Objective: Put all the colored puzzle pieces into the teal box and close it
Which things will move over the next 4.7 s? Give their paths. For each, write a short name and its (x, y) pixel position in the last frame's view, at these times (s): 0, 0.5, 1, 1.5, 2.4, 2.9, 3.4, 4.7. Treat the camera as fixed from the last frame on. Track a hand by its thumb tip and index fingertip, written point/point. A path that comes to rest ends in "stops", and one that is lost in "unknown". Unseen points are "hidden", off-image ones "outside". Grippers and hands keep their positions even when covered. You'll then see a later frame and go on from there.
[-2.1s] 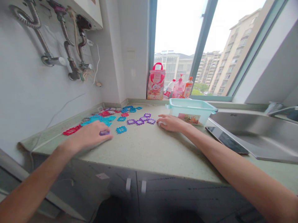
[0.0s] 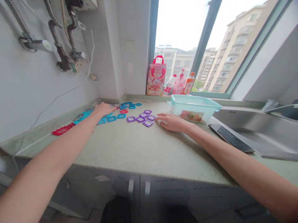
right hand: (162, 123)/(154, 121) (162, 123)/(155, 121) (162, 123)/(155, 121) (161, 123)/(155, 121) (151, 128)/(150, 126) (155, 118)/(156, 114) (155, 112)/(156, 107) (148, 119)/(148, 115)

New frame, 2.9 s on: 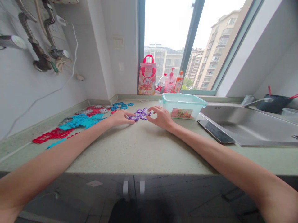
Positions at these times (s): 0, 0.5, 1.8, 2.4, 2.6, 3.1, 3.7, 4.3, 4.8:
purple puzzle pieces: (141, 115) (138, 119) (139, 122) (141, 123) (142, 122) (147, 113) (150, 119) (156, 115) (154, 117)
left hand: (135, 122)/(135, 116) (130, 126)/(134, 119) (134, 130)/(138, 117) stops
right hand: (147, 117)/(148, 114) (147, 111)/(147, 107) (140, 119)/(140, 115) (139, 128)/(137, 122) (140, 126)/(138, 120) (145, 116)/(146, 111) (148, 123)/(147, 118) (154, 115)/(157, 110) (152, 120)/(155, 115)

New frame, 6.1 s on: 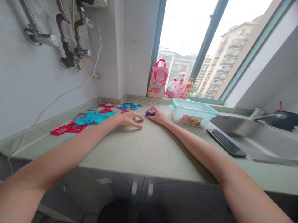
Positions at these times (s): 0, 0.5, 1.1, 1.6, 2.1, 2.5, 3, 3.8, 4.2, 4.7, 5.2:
purple puzzle pieces: (150, 113) (158, 124) (159, 123) (160, 122) (196, 97) (193, 102) (189, 105) hidden hidden hidden (185, 106)
left hand: (142, 128)/(143, 122) (141, 126)/(141, 121) (142, 126)/(142, 121) (142, 126)/(142, 121) (141, 126)/(142, 121) (142, 126)/(142, 121) (141, 126)/(142, 121) (143, 125)/(141, 121) (142, 126)/(142, 121) (142, 126)/(142, 121) (140, 121)/(139, 119)
right hand: (148, 116)/(150, 111) (158, 130)/(157, 121) (158, 129)/(156, 121) (160, 128)/(157, 120) (189, 100)/(193, 96) (191, 106)/(193, 101) (189, 106)/(189, 108) (189, 104)/(190, 108) (185, 106)/(185, 109) (179, 110)/(177, 104) (170, 118)/(163, 112)

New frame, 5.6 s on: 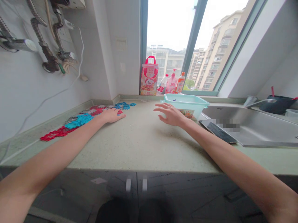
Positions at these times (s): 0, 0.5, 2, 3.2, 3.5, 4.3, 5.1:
left hand: (126, 115)/(120, 112) (126, 115)/(123, 112) (120, 123)/(113, 121) (125, 113)/(122, 108) (126, 114)/(124, 106) (124, 114)/(124, 108) (105, 99)/(105, 103)
right hand: (159, 116)/(153, 112) (159, 117)/(153, 114) (159, 118)/(155, 116) (158, 119)/(155, 118) stops

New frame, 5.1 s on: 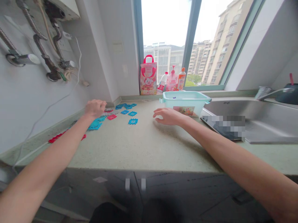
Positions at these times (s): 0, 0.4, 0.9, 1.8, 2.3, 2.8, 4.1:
blue puzzle pieces: (127, 108) (127, 108) (131, 109) (134, 122) (134, 120) (134, 121) (138, 126)
left hand: (104, 102)/(105, 105) (130, 104)/(128, 100) (140, 105)/(135, 103) (138, 104)/(138, 102) unknown
right hand: (157, 119)/(153, 119) (157, 119)/(153, 119) (155, 121)/(152, 121) (154, 121)/(150, 120) (154, 120)/(149, 116) (154, 121)/(149, 118) (158, 120)/(159, 119)

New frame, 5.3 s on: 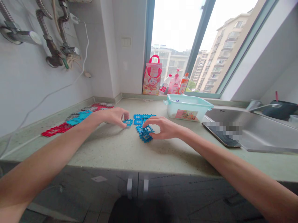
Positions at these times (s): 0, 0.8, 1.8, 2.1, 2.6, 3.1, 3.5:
blue puzzle pieces: (143, 127) (147, 142) (149, 129) (150, 127) (148, 123) (145, 126) (144, 128)
left hand: (125, 127)/(127, 121) (142, 133)/(143, 126) (135, 120)/(138, 117) (137, 121)/(139, 118) (141, 125)/(145, 124) (136, 119)/(141, 121) (136, 118)/(140, 121)
right hand: (150, 134)/(143, 130) (149, 150)/(141, 142) (150, 136)/(145, 128) (151, 132)/(146, 125) (150, 127)/(147, 120) (144, 129)/(143, 123) (143, 132)/(143, 126)

